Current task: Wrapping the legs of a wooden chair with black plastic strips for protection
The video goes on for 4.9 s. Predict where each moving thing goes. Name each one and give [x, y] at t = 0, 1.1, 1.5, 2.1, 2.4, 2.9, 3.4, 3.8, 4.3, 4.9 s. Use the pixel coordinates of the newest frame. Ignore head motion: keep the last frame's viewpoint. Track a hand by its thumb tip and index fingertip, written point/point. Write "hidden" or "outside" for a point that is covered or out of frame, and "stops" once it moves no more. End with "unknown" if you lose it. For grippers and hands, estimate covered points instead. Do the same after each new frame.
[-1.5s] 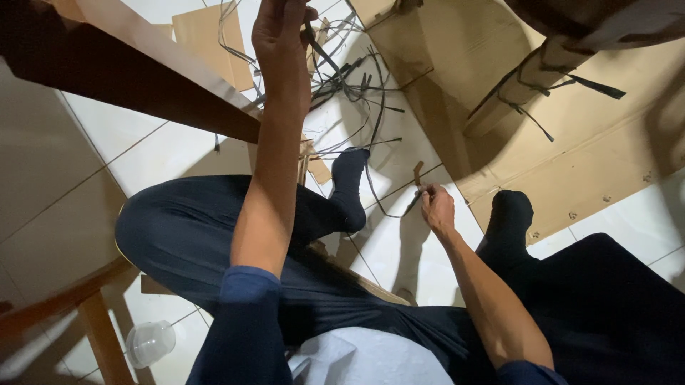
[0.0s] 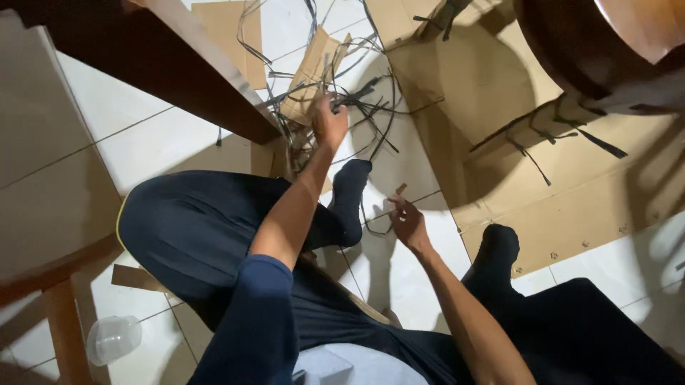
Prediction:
thin black plastic strip: hidden hidden hidden hidden [291, 79] [307, 71] [449, 49] [520, 42] [597, 128] [522, 108]
left hand: [343, 108]/[337, 98] [281, 69]/[267, 79] [278, 44]/[277, 36] [292, 86]/[283, 81] [299, 80]/[283, 83] [303, 53]/[294, 63] [434, 71]/[454, 32] outside [404, 20]/outside [507, 116]/[539, 90]
right hand: [391, 214]/[388, 200] [377, 218]/[390, 183] [381, 210]/[389, 193] [391, 211]/[399, 194] [386, 218]/[395, 196] [414, 203]/[417, 187] [465, 64]/outside [589, 113]/[558, 157] [617, 114]/[589, 141] [534, 99]/[528, 123]

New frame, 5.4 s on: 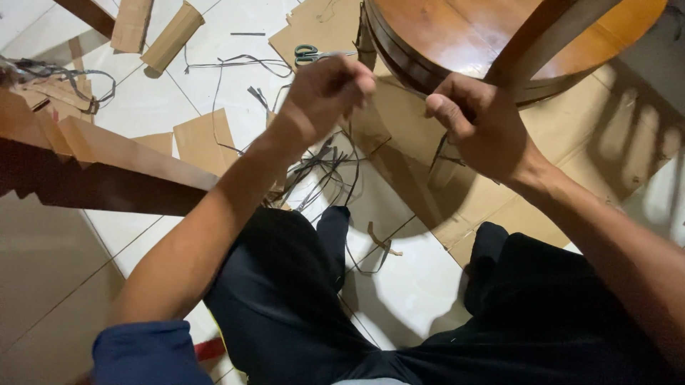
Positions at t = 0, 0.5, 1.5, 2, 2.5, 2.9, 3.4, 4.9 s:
thin black plastic strip: [405, 89] [435, 126] [411, 100] [407, 123] [402, 105] [396, 128] [397, 114] [423, 159]
left hand: [370, 90]/[371, 89] [265, 26]/[278, 25] [353, 92]/[359, 101] [362, 93]/[373, 111] [349, 95]/[341, 113] [344, 112]/[342, 120] [337, 92]/[336, 98] [398, 156]/[394, 155]
right hand: [431, 102]/[431, 116] [433, 115]/[429, 124] [448, 116]/[445, 133] [419, 132]/[408, 143] [452, 118]/[454, 137] [431, 161]/[437, 162] [448, 139]/[453, 138] [446, 174]/[441, 179]

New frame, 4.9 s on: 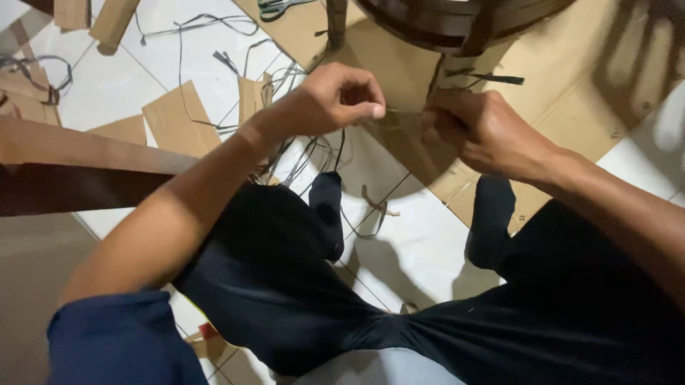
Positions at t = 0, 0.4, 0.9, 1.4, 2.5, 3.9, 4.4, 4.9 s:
bundle of black plastic strips: [310, 148] [310, 148] [300, 144] [259, 122] [266, 97] [407, 114] [378, 206] [378, 206]
thin black plastic strip: [407, 113] [382, 176] [382, 176] [382, 176] [382, 176] [382, 176] hidden hidden
thin black plastic strip: hidden hidden hidden hidden hidden [339, 109] [323, 109] [382, 145]
left hand: [376, 114]/[372, 114] [287, 147]/[288, 146] [286, 156]/[283, 157] [250, 134]/[250, 126] [262, 98]/[266, 98] [279, 74]/[287, 60] [269, 55]/[273, 50] [356, 133]/[359, 132]
right hand: [431, 129]/[427, 134] [413, 205]/[403, 182] [425, 222]/[400, 205] [284, 322]/[311, 327] [407, 161]/[382, 152] [392, 116]/[390, 132] [384, 168]/[372, 139] [411, 158]/[418, 172]

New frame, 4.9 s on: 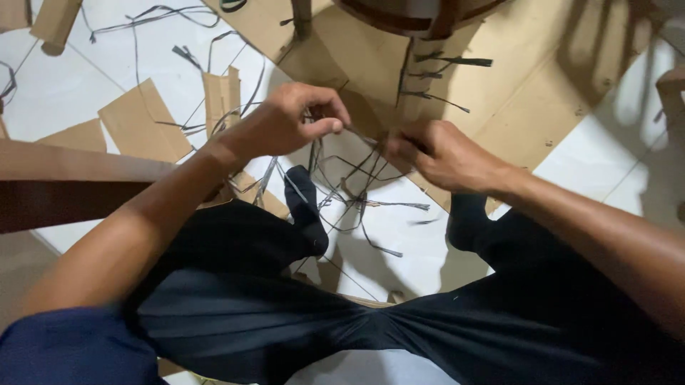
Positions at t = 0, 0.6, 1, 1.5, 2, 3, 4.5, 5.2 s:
thin black plastic strip: [364, 137] [484, 111] [416, 114] [400, 114] [393, 148] [402, 152] [383, 133] [374, 150]
left hand: [336, 125]/[340, 124] [408, 115]/[395, 70] [412, 115]/[406, 111] [402, 108]/[403, 111] [391, 154]/[392, 152] [389, 133]/[388, 140] [391, 129]/[401, 125] [373, 144]/[364, 144]
right hand: [395, 149]/[403, 162] [497, 121]/[491, 126] [425, 102]/[419, 104] [398, 120]/[405, 112] [400, 149]/[402, 144] [418, 155]/[415, 153] [394, 112]/[395, 115] [377, 159]/[382, 162]

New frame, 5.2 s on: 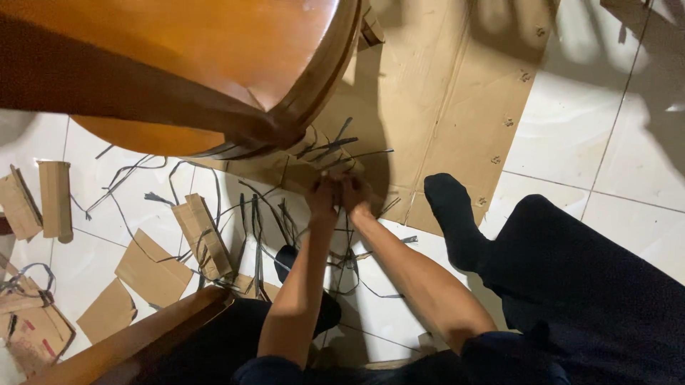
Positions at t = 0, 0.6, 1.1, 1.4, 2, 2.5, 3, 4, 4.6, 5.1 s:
thin black plastic strip: [338, 174] [336, 168] [330, 156] [330, 152] [336, 165] [348, 159] [347, 150] [341, 149] stops
left hand: [330, 175]/[325, 176] [293, 158]/[292, 155] [291, 177]/[288, 170] [280, 164]/[283, 169] [326, 174]/[328, 177] [346, 181]/[342, 183] [332, 142]/[341, 141] [332, 145]/[327, 146] [335, 148]/[336, 154] [334, 144]/[328, 146]
right hand: [347, 179]/[354, 178] [361, 143]/[358, 141] [363, 151]/[359, 148] [374, 145]/[368, 147] [333, 162]/[339, 154] [349, 145]/[352, 145] [362, 161]/[352, 149] [354, 155]/[359, 145] [340, 142]/[341, 139] [338, 134]/[341, 127]

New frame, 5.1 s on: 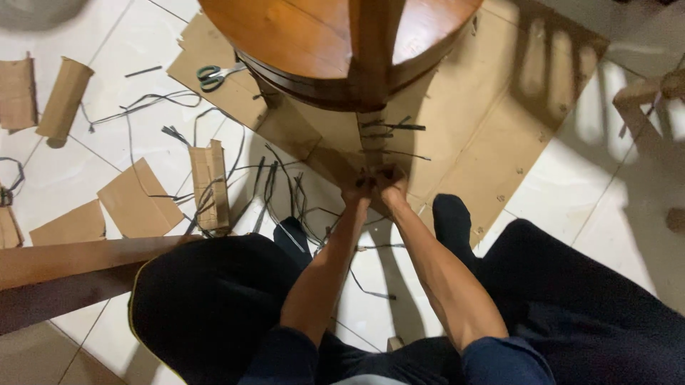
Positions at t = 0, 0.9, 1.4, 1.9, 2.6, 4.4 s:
left hand: [371, 170]/[362, 171] [370, 171]/[367, 174] [368, 180]/[363, 177] [371, 183]/[370, 182] [360, 188]/[356, 195] [380, 180]/[381, 177]
right hand: [382, 162]/[384, 158] [393, 190]/[400, 180] [391, 191]/[392, 182] [397, 187]/[401, 178] [398, 165]/[399, 171] [383, 193]/[385, 192]

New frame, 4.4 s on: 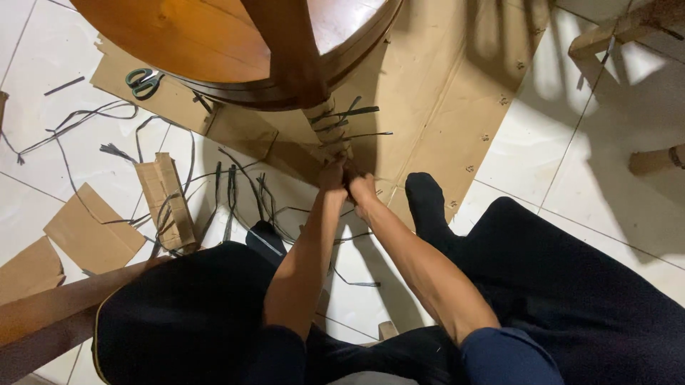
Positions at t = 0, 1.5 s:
right hand: [350, 178]/[351, 176] [356, 150]/[356, 154]

